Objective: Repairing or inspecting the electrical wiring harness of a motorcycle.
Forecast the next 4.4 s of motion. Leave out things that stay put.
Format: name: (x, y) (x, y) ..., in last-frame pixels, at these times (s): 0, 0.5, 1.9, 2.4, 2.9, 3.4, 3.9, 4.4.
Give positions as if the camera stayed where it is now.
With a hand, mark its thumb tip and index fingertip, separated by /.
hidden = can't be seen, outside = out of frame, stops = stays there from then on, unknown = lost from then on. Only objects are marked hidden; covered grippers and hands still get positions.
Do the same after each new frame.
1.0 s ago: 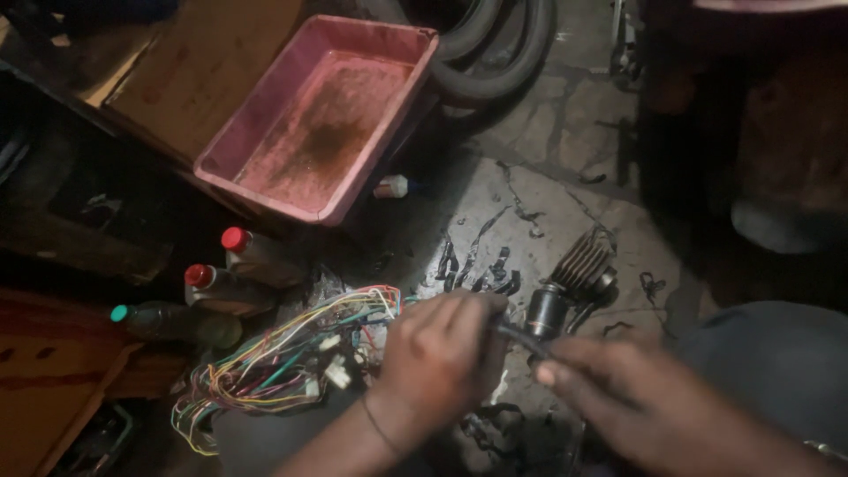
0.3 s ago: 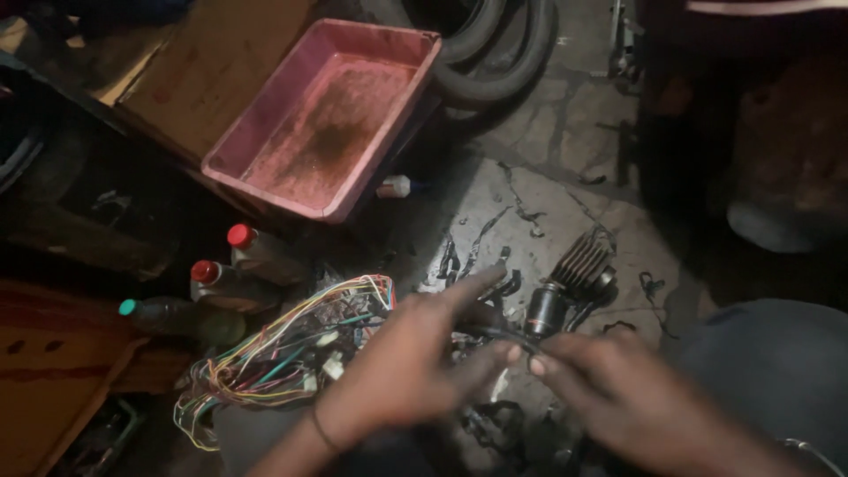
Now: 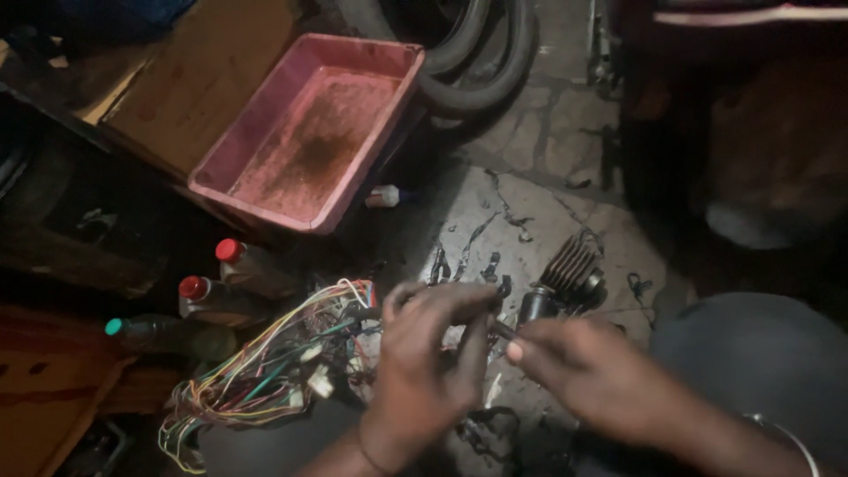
black wire sleeve tube: (505, 333) (575, 206) (468, 353) (467, 316) (459, 277) (430, 270) (450, 328) (416, 318)
multicolored wiring harness: (276, 364) (287, 363) (252, 367) stops
left hand: (487, 322)/(490, 287) (485, 406)/(502, 383) (454, 351)/(473, 329) (487, 317)/(498, 284) (442, 305)/(454, 287) (448, 254)/(443, 296) (431, 319)/(435, 319) (418, 306)/(404, 305)
right hand: (511, 351)/(501, 363) (627, 236)/(606, 277) (525, 363)/(538, 419) (519, 350)/(517, 373) (503, 325)/(499, 289) (461, 365)/(454, 332) (503, 310)/(500, 292) (439, 339)/(437, 328)

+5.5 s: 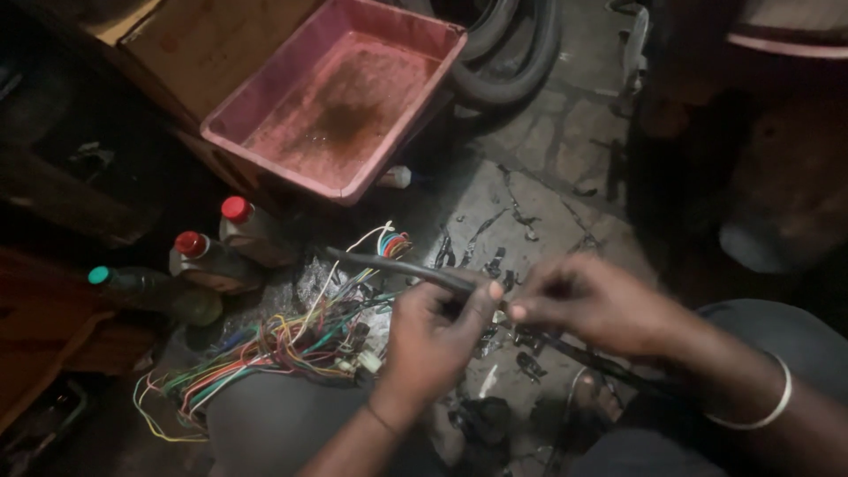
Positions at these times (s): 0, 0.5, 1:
black wire sleeve tube: (501, 303) (441, 275) (466, 281)
left hand: (496, 290)/(497, 288) (445, 254)/(434, 296) (426, 241)/(406, 246)
right hand: (513, 307)/(524, 321) (487, 330)/(519, 313) (518, 451)/(500, 439)

